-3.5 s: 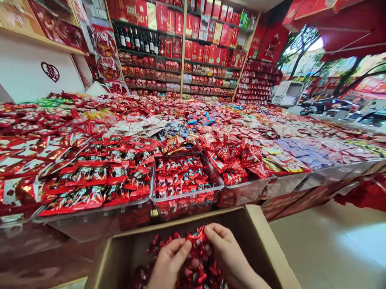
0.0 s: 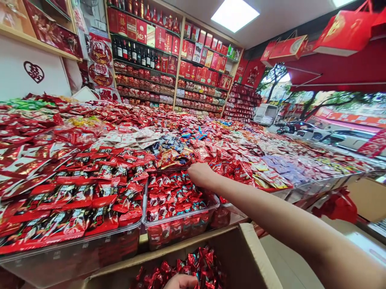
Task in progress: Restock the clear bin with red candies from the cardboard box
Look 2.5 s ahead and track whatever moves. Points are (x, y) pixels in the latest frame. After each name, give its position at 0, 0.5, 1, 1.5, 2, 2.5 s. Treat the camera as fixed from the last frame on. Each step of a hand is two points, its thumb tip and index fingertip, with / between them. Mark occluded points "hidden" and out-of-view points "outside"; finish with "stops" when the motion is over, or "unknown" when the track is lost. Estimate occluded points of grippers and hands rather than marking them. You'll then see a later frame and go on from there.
red and teal wrapped candy: hidden (187, 270) (189, 285) (188, 277) (195, 283) (198, 283)
right hand: (191, 175)/(190, 177) outside/(186, 269) (197, 285)/(197, 288) outside/(193, 273) (202, 277)/(200, 283) (207, 282)/(199, 281)

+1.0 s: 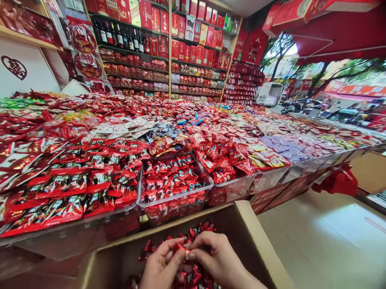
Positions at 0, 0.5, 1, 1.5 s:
right hand: (191, 252)/(191, 254) (190, 256)/(187, 243) (195, 246)/(194, 250) (198, 249)/(192, 248)

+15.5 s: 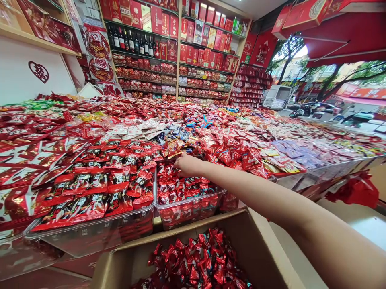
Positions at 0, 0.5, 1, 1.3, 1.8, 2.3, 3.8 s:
red and white wrapped candy: hidden hidden hidden (209, 259) (208, 260) (213, 244) hidden
right hand: (179, 173)/(177, 169) (205, 253)/(196, 270) outside (211, 274)/(211, 254) (216, 253)/(213, 255) (223, 241)/(216, 234) (170, 190)/(168, 190)

